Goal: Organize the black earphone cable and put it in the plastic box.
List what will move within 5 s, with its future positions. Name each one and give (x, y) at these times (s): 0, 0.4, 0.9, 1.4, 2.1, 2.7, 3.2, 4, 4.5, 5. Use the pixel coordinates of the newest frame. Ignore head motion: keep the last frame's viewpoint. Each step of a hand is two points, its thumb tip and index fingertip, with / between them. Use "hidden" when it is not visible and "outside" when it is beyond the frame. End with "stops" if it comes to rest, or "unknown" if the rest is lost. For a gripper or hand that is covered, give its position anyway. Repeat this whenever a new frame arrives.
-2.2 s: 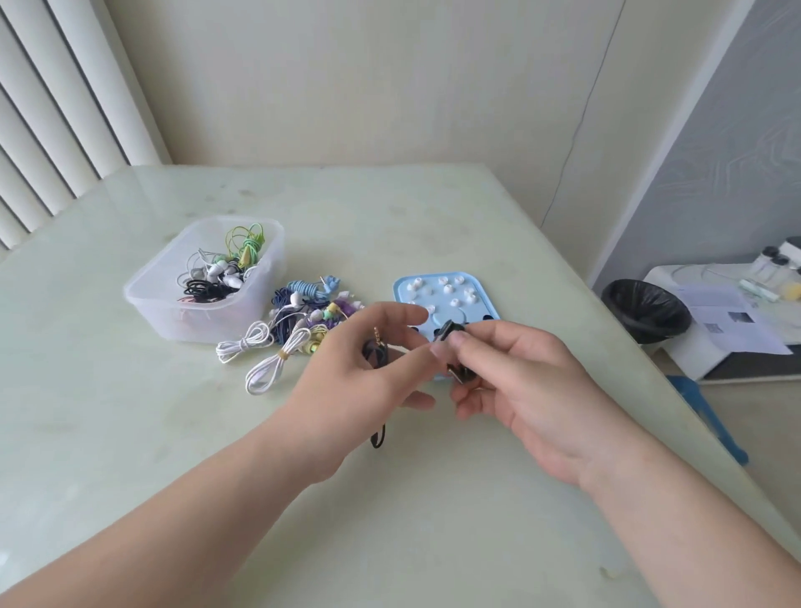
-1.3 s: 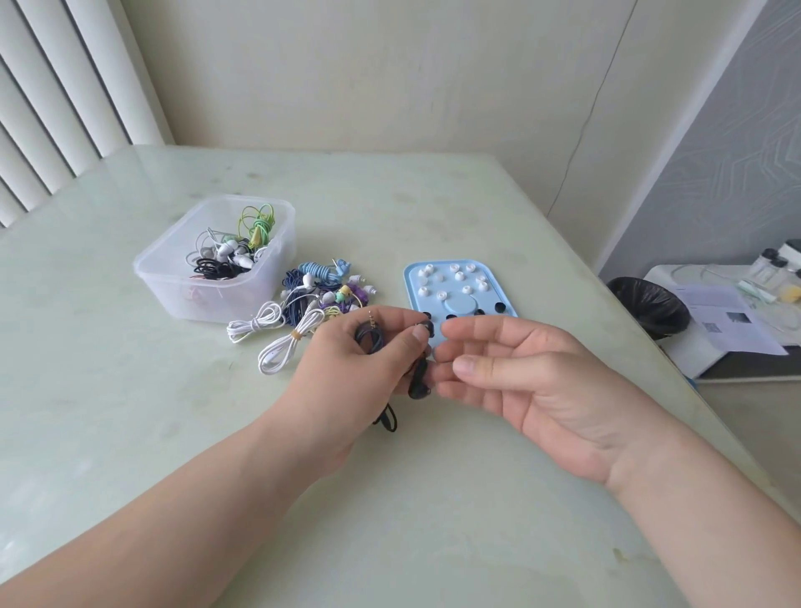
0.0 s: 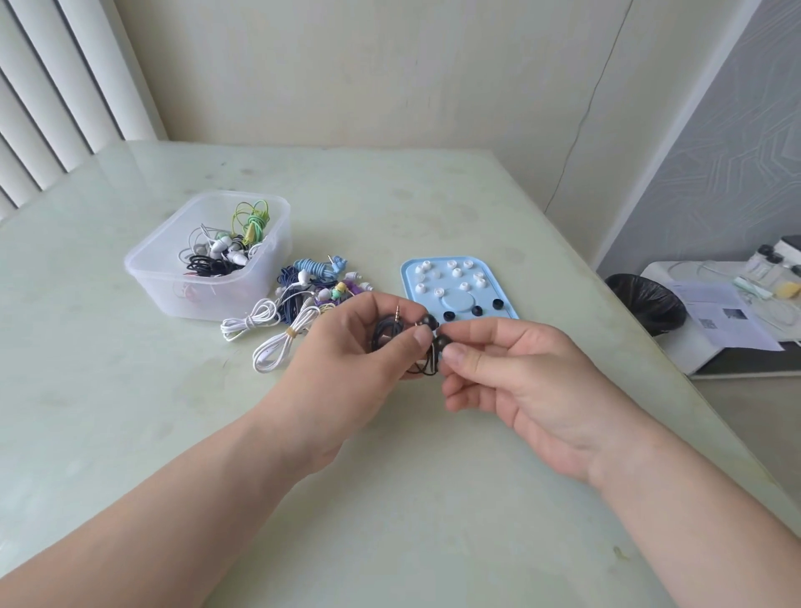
black wired earphones: (403, 341) (402, 350) (393, 358) (390, 356) (393, 362) (396, 364) (394, 363) stops
black silicone ear tip: (449, 316) (449, 316) (449, 316) (443, 318) (433, 321) (434, 323) (429, 318) stops
left hand: (430, 334)/(424, 327) (425, 341)/(422, 335) (403, 329)/(419, 318) (401, 321)/(413, 308) (414, 329)/(419, 325) (416, 331)/(424, 326) (416, 326)/(419, 324) (415, 327)/(421, 322) (420, 330)/(421, 326) (414, 326)/(420, 320)
right hand: (447, 357)/(438, 344) (434, 362)/(437, 357) (471, 308)/(461, 301) (451, 309)/(448, 322) (441, 331)/(436, 328) (444, 334)/(433, 331) (437, 335)/(428, 326) (438, 325)/(428, 323) (443, 331)/(423, 323) (443, 331)/(431, 321)

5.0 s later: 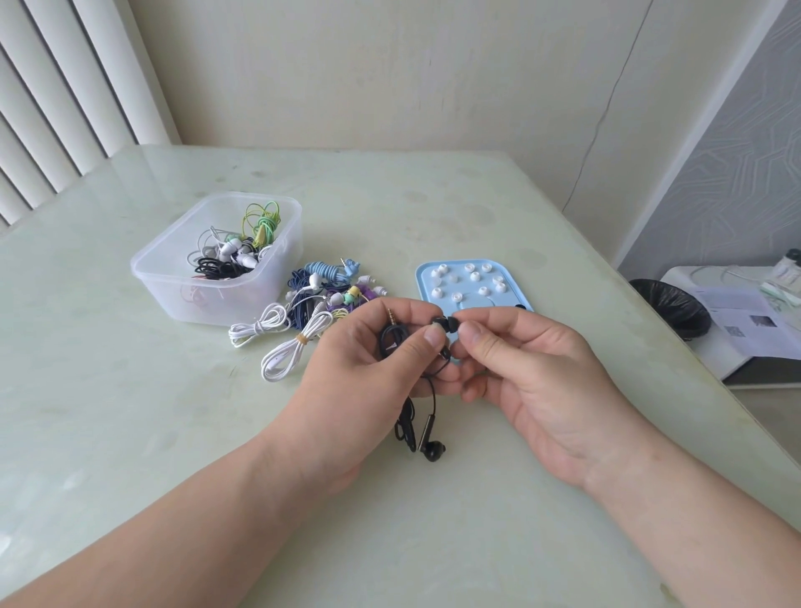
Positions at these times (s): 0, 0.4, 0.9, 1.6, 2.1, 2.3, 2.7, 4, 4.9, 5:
black wired earphones: (408, 370) (412, 371) (396, 368) (404, 380) (404, 386) (398, 385) (390, 383) (402, 385) (400, 393) (400, 393)
left hand: (433, 334)/(440, 326) (438, 338)/(445, 309) (427, 326)/(426, 317) (430, 356)/(428, 340) (453, 351)/(455, 361) (429, 332)/(436, 339) (420, 321)/(432, 329) (437, 332)/(435, 340) (433, 335)/(429, 348) (433, 336)/(429, 348)
right hand: (465, 339)/(452, 327) (458, 331)/(448, 330) (432, 404)/(459, 412) (469, 361)/(462, 354) (461, 337)/(458, 346) (464, 298)/(457, 320) (449, 318)/(448, 331) (458, 346)/(457, 332) (445, 346)/(450, 339) (451, 337)/(451, 337)

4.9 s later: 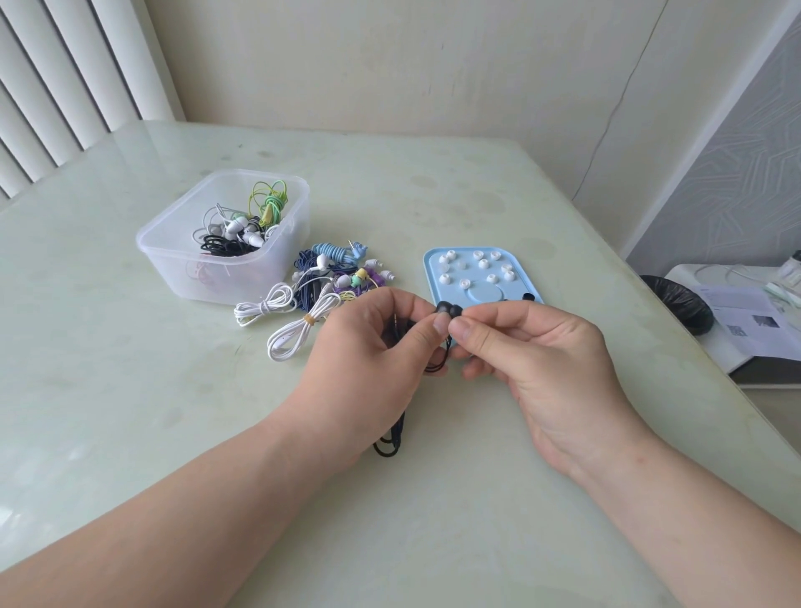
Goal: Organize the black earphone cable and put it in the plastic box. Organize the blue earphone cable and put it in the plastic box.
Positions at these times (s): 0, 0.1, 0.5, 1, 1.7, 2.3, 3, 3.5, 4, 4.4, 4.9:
black wired earphones: (407, 376) (407, 377) (400, 339) (404, 336) (400, 377) (399, 363) (368, 347) (352, 286) (235, 219) (234, 232) (200, 239)
light blue wired earphones: hidden hidden hidden hidden hidden hidden hidden (335, 346) (335, 346) (335, 346) (390, 329)
black silicone ear tip: (456, 311) (457, 309) (450, 306) (459, 313) (462, 304) (440, 270) hidden hidden hidden hidden hidden
left hand: (442, 319)/(437, 333) (442, 320)/(438, 332) (437, 318)/(430, 325) (447, 324)/(440, 325) (443, 316)/(446, 329) (430, 288)/(437, 304) (382, 250)/(398, 263) (343, 215)/(346, 221) (227, 168)/(235, 167) (226, 208)/(194, 208) (375, 338)/(374, 328)
right hand: (454, 330)/(460, 324) (461, 321)/(461, 321) (462, 321)/(456, 322) (471, 325)/(467, 307) (470, 318)/(475, 282) (420, 351)/(416, 330) (381, 369)/(378, 323) (356, 289)/(377, 253) (308, 238)/(297, 220) (342, 238)/(333, 219) (441, 308)/(430, 316)

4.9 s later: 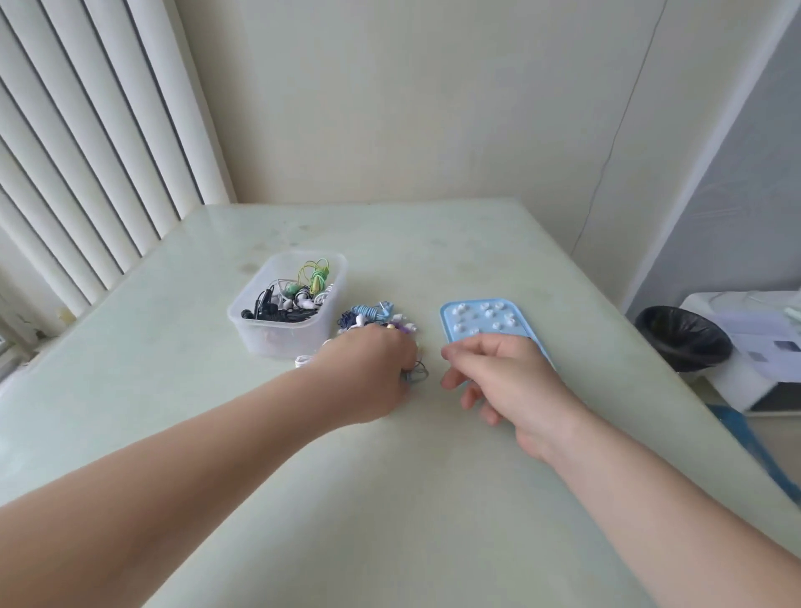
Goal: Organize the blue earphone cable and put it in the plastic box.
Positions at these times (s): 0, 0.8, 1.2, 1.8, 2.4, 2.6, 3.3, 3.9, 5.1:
light blue wired earphones: (414, 372) (442, 368) (427, 369) (430, 385) (453, 394) (452, 385) (455, 391) (451, 382) (460, 401)
white silicone ear tip: (474, 331) (474, 331) (474, 331) (474, 331) (474, 331) (474, 331) (474, 331) hidden (482, 350)
left hand: (403, 379)/(402, 372) (463, 352)/(489, 323) (439, 368)/(477, 326) (467, 352)/(468, 340) (478, 370)/(480, 362) (470, 360)/(470, 355) (453, 346)/(455, 346) (447, 339)/(451, 339) (469, 358)/(470, 357)
right hand: (453, 355)/(445, 361) (472, 395)/(453, 371) (461, 365)/(443, 370) (466, 367)/(446, 368) (485, 373)/(466, 364) (488, 377)/(474, 355) (478, 335)/(478, 340) (471, 325)/(470, 335) (484, 364)/(480, 358)

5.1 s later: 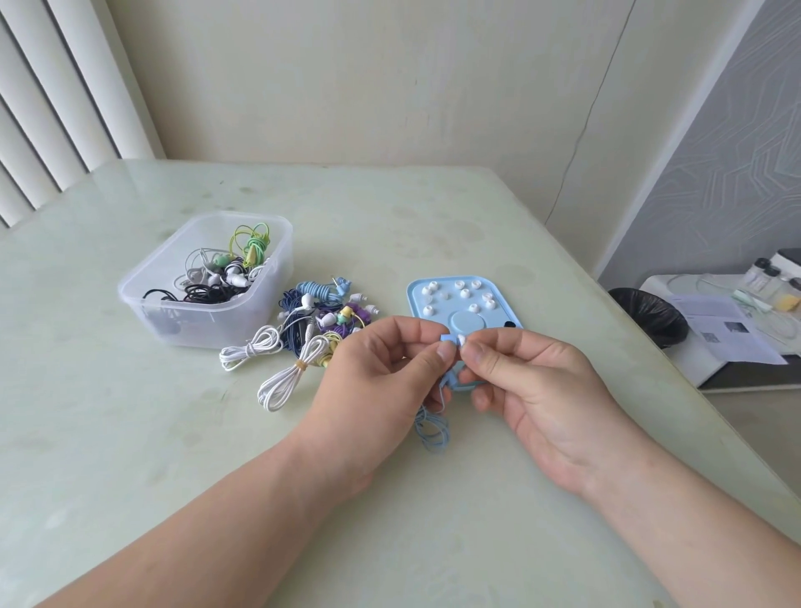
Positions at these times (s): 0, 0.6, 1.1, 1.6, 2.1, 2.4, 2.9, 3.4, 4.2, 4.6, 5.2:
white silicone ear tip: (462, 340) (465, 340) (463, 341) (463, 341) (463, 343) (458, 340) (463, 343) (458, 351) (460, 344) (432, 329) (433, 342)
left hand: (445, 349)/(447, 348) (447, 352)/(455, 351) (444, 348)/(450, 350) (446, 350)/(453, 351) (446, 352)/(452, 354) (441, 350)/(445, 349) (446, 353)/(456, 351) (443, 355)/(451, 360) (462, 364)/(453, 347) (435, 343)/(449, 321) (428, 342)/(445, 341)
right hand: (466, 358)/(460, 349) (465, 357)/(463, 344) (465, 357)/(461, 351) (469, 358)/(466, 348) (467, 350)/(463, 355) (463, 351)/(461, 352) (473, 350)/(477, 334) (474, 355)/(462, 343) (473, 354)/(465, 341) (469, 385)/(458, 355) (470, 370)/(463, 350)

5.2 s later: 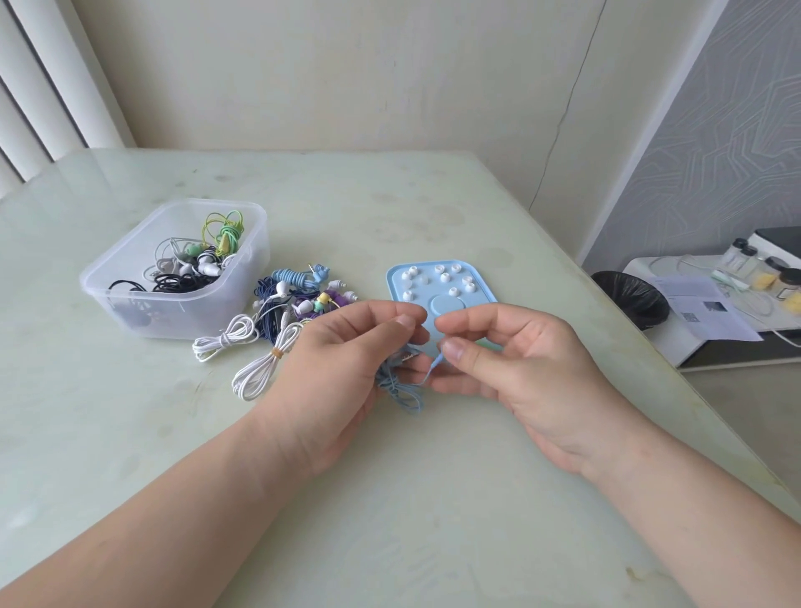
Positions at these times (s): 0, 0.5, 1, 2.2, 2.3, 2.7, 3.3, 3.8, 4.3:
light blue wired earphones: (404, 379) (412, 381) (392, 366) (405, 368) (407, 370) stops
white silicone ear tip: (409, 325) (410, 336) (372, 319) (399, 333) stops
white silicone ear tip: (408, 295) (408, 295) hidden (450, 327) (451, 325) (447, 327) (435, 327) stops
left hand: (405, 326)/(423, 324) (434, 340)/(440, 326) (393, 314)/(395, 312) (426, 335)/(428, 325) (430, 337)/(433, 327) (432, 340)/(434, 331) (426, 339)/(425, 335) stops
right hand: (447, 351)/(440, 332) (445, 304)/(450, 314) (414, 292)/(418, 306) (449, 344)/(446, 330) (451, 343)/(447, 329) (450, 349)/(445, 334) stops

